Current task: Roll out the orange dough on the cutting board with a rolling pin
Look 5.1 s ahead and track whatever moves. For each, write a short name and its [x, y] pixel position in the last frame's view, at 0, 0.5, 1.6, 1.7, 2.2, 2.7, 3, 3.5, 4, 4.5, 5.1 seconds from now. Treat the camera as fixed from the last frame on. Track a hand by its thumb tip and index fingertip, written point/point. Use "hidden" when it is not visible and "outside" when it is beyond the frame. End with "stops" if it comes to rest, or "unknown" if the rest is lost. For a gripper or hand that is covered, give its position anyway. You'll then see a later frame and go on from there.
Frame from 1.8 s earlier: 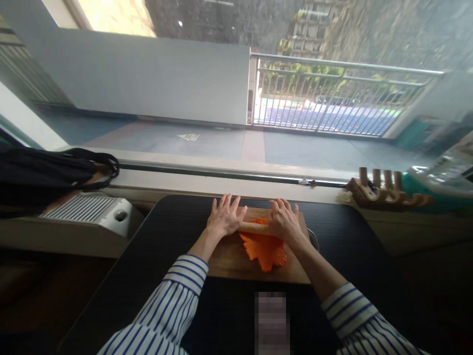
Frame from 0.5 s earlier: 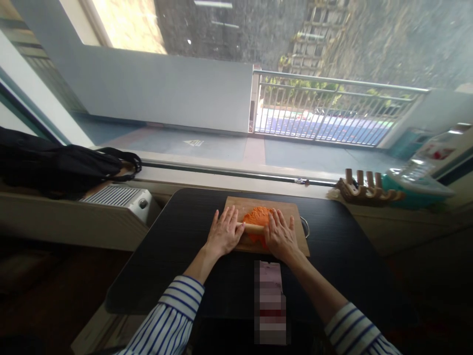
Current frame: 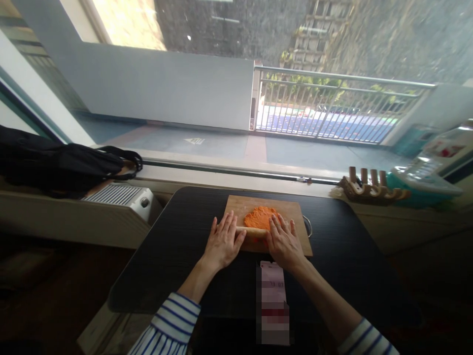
wooden rolling pin: [255, 232] [256, 221] [258, 213] [258, 215] [257, 217] [256, 210] [256, 207] [257, 214] [260, 221] [263, 215] [262, 208]
left hand: [243, 233]/[237, 217] [248, 209]/[239, 198] [250, 193]/[243, 188] [250, 197]/[243, 191] [249, 202]/[241, 194] [248, 189]/[242, 188] [247, 184]/[242, 189] [248, 198]/[243, 196] [244, 223]/[243, 217] [253, 217]/[250, 205] [253, 199]/[247, 194]
right hand: [268, 232]/[269, 218] [267, 211]/[269, 203] [269, 195]/[270, 192] [268, 200]/[269, 195] [268, 204]/[270, 197] [267, 189]/[267, 190] [266, 184]/[266, 187] [267, 197]/[267, 199] [278, 213]/[275, 210] [282, 207]/[277, 203] [274, 194]/[273, 192]

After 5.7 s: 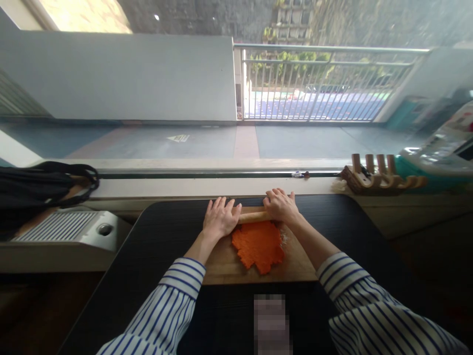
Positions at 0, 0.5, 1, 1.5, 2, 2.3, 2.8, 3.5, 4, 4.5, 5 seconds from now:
wooden rolling pin: [254, 217] [256, 227] [254, 223] [255, 218] [255, 224] [256, 232] [256, 223] [255, 221] [257, 232] [259, 240] [260, 223]
left hand: [240, 206]/[234, 200] [241, 224]/[233, 210] [241, 215]/[232, 204] [240, 206]/[234, 199] [241, 218]/[234, 206] [241, 232]/[233, 217] [242, 216]/[233, 206] [241, 212]/[235, 204] [241, 234]/[234, 220] [237, 247]/[238, 237] [237, 230]/[230, 217]
right hand: [267, 197]/[266, 198] [272, 215]/[269, 210] [269, 208]/[268, 200] [268, 201]/[265, 194] [272, 212]/[269, 202] [273, 223]/[271, 214] [270, 210]/[268, 201] [270, 208]/[268, 198] [271, 226]/[270, 216] [270, 248]/[269, 230] [274, 231]/[274, 225]

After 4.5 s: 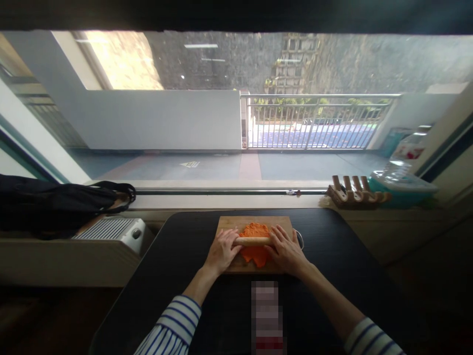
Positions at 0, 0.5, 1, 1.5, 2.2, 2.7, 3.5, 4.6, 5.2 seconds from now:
wooden rolling pin: [258, 241] [259, 227] [262, 214] [265, 216] [254, 206] [256, 207] [259, 209] stops
left hand: [241, 245]/[241, 238] [241, 231]/[236, 221] [243, 238]/[240, 237] [249, 229]/[245, 230] [255, 220]/[254, 222] [254, 220]/[255, 221] [255, 220]/[253, 220] [257, 222]/[254, 220] [258, 223]/[256, 223]
right hand: [266, 246]/[267, 233] [270, 232]/[270, 228] [266, 226]/[270, 226] [269, 228]/[271, 227] [254, 219]/[258, 214] [256, 220]/[257, 215] [259, 224]/[259, 218] stops

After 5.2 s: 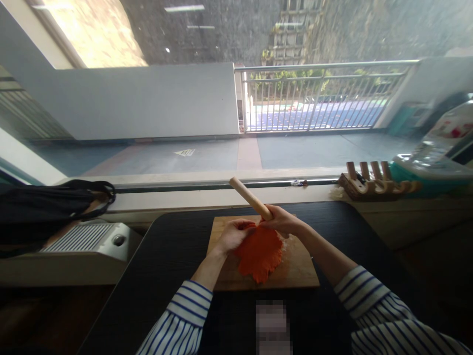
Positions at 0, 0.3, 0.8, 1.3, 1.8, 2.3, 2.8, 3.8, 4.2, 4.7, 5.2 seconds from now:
right hand: [261, 226]/[260, 219] [260, 225]/[260, 217] [261, 225]/[261, 217] [263, 226]/[262, 218] [263, 225]/[265, 216] [264, 224]/[267, 218] [261, 226]/[266, 220] [262, 224]/[263, 216] [261, 224]/[263, 218] [262, 223]/[266, 216] [269, 222]/[271, 218]

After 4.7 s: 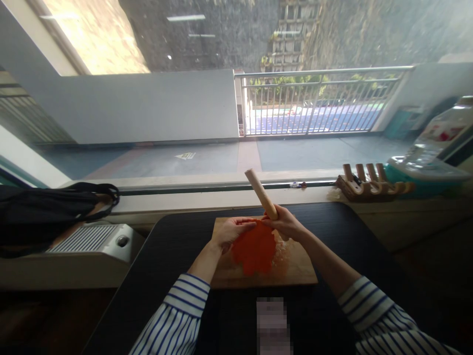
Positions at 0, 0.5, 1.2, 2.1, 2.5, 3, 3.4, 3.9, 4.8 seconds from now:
wooden rolling pin: [268, 206] [269, 209] [274, 220] [274, 220] [276, 223] stops
orange dough: [254, 248] [257, 248] [260, 243] [260, 246] [259, 245] [260, 246] [263, 252] [264, 249] [261, 246]
right hand: [262, 222]/[265, 216] [268, 222]/[270, 219] [279, 228]/[276, 223] [274, 223]/[269, 215] [262, 225]/[257, 219] [261, 226]/[257, 226] [262, 227]/[258, 228] [263, 228]/[258, 225] [262, 219]/[258, 219]

